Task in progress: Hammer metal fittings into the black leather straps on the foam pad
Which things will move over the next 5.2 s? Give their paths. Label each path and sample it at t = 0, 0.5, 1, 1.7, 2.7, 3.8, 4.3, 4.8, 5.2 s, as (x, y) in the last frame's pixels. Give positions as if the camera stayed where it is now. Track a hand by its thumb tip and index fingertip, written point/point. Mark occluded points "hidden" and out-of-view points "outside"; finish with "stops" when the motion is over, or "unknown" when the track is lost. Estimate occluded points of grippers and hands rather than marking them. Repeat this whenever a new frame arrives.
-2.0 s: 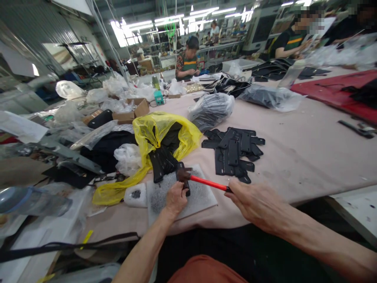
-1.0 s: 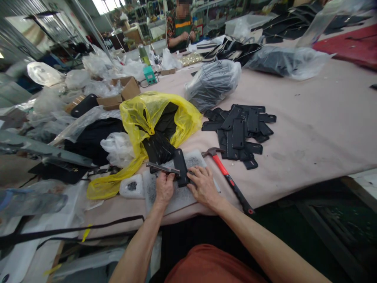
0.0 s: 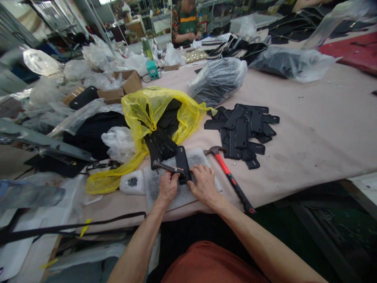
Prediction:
steel punch tool: (168, 167) (164, 169) (161, 174) (164, 184) (164, 185) (168, 167) (169, 168) (167, 164) (173, 162)
black leather strap piece: (183, 164) (180, 164) (180, 174) (181, 180) (180, 179) (179, 167) stops
left hand: (178, 172)/(181, 170) (174, 173)/(177, 171) (172, 174)/(173, 173) (177, 184)/(174, 185) (178, 185)/(177, 185) (178, 170)/(176, 163) (179, 174)/(179, 168) (179, 170)/(180, 166) (183, 171)/(185, 168)
right hand: (189, 183)/(189, 173) (186, 181)/(188, 173) (186, 193)/(188, 191) (194, 203)/(188, 194) (198, 203)/(195, 205) (192, 177)/(189, 180) (193, 178)/(190, 178) (193, 183)/(188, 178) (193, 183)/(189, 177)

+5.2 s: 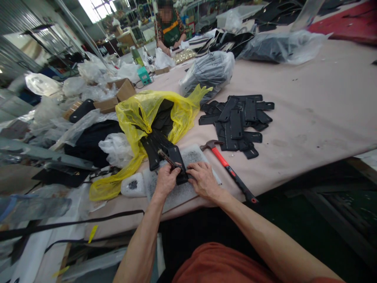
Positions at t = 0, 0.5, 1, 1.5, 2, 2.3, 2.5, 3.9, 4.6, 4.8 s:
red and black claw hammer: (228, 167) (228, 167) (228, 167) (228, 167) (230, 168) (225, 156) (215, 167) (216, 166) (221, 169) (223, 168)
steel punch tool: (168, 160) (170, 168) (169, 173) (175, 174) (178, 171) (179, 173) (180, 174) (179, 173) (173, 171) (166, 170)
left hand: (179, 169)/(181, 165) (178, 174)/(181, 169) (178, 175)/(181, 171) (180, 176)/(183, 172) (181, 178)/(183, 174) (181, 178)/(182, 174) (181, 178)/(183, 174) (181, 178)/(183, 174) (177, 174)/(180, 170) (174, 173)/(177, 171)
right hand: (190, 180)/(186, 174) (190, 179)/(186, 174) (190, 179)/(186, 173) (195, 175)/(191, 170) (220, 165)/(222, 163) (215, 157)/(220, 163) (209, 170)/(215, 175) (210, 168)/(212, 171) (214, 163)/(216, 169) (218, 162)/(219, 168)

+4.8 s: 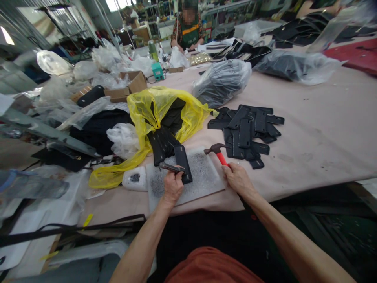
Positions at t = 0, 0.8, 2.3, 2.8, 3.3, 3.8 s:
steel punch tool: (172, 167) (171, 165) (167, 164) (166, 163) (155, 170) (150, 172)
left hand: (180, 171)/(183, 169) (178, 170)/(181, 168) (176, 168)/(177, 166) (175, 169)/(177, 167) (165, 168)/(167, 169) (161, 168)/(163, 169)
right hand: (224, 166)/(225, 173) (196, 182)/(196, 184) (195, 178)/(192, 180) (191, 164)/(187, 162) (175, 164)/(183, 154) (179, 164)/(181, 155)

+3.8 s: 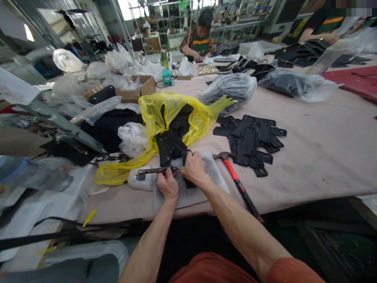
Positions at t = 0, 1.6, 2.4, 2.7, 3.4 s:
steel punch tool: (158, 171) hidden (163, 165) (164, 166) (167, 165)
black leather strap piece: (188, 169) (239, 168) (242, 165) (241, 161) (261, 126)
right hand: (186, 166)/(188, 157) (243, 147)/(234, 135) (254, 145)/(231, 137) (251, 143)/(230, 135) (263, 118)/(263, 116)

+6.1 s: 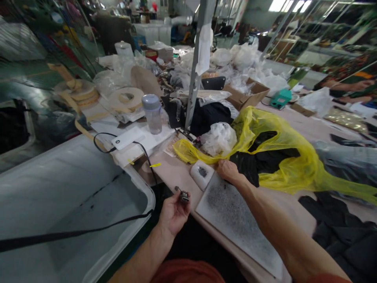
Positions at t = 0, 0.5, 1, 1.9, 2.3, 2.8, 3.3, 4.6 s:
steel punch tool: (183, 195) (185, 196) (184, 195) (185, 195) (184, 196) (183, 200) (175, 198) (173, 199)
thin metal awl: hidden hidden (230, 188) (210, 206) (210, 207) (201, 210) (197, 210) (189, 207)
left hand: (181, 192)/(183, 192) (182, 193)/(185, 194) (181, 192)/(183, 192) (182, 192)/(184, 192) (182, 192)/(185, 193) (180, 195)/(182, 195) (172, 195)/(174, 194) (170, 194)/(172, 194)

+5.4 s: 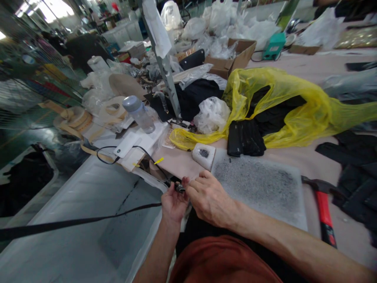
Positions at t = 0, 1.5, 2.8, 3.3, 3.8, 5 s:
thin metal awl: (186, 189) hidden (196, 189) (195, 191) (198, 190) (199, 193)
left hand: (176, 184)/(180, 180) (174, 182)/(178, 180) (171, 182)/(174, 183) (171, 183)/(174, 184) (174, 186)/(176, 186) (167, 183)/(169, 183)
right hand: (192, 196)/(191, 199) (191, 190)/(192, 195) (199, 193)/(199, 197) (198, 191)/(200, 197) (201, 191)/(201, 196) (201, 192)/(204, 201)

